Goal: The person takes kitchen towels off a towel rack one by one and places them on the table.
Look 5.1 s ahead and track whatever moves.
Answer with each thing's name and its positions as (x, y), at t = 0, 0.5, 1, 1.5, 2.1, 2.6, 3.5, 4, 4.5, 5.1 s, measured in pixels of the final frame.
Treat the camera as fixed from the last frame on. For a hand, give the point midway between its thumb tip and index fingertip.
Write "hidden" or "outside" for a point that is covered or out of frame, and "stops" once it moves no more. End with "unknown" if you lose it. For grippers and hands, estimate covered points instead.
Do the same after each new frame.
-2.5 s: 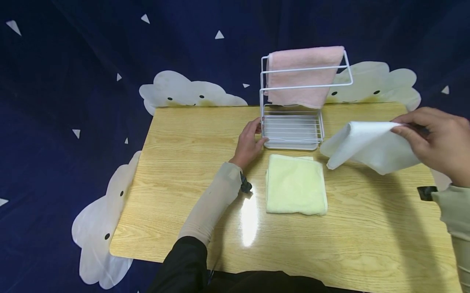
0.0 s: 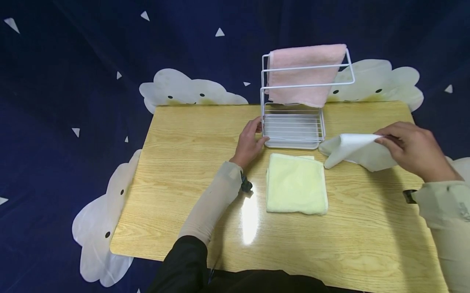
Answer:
white towel: (358, 151) (357, 154) (353, 159) (352, 165) (350, 168) (351, 172) (352, 176) (352, 180) stops
right hand: (378, 139) (379, 148) (379, 158) (378, 171) (374, 185) (372, 193) (364, 203) (362, 206) (360, 209) (357, 212)

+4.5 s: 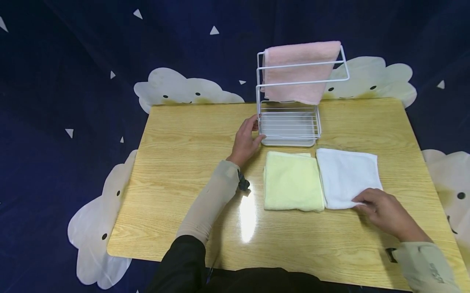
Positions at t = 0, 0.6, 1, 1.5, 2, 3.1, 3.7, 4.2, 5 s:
right hand: (356, 205) (353, 208) (352, 209) (352, 202) (353, 192) (356, 154) (353, 134) (350, 121) (344, 104)

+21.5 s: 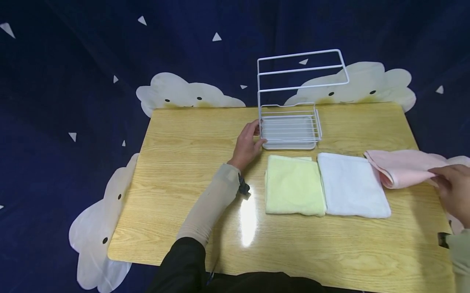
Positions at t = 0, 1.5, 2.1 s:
pink towel: (407, 167) (409, 180) hidden
right hand: (436, 172) (426, 210) unknown

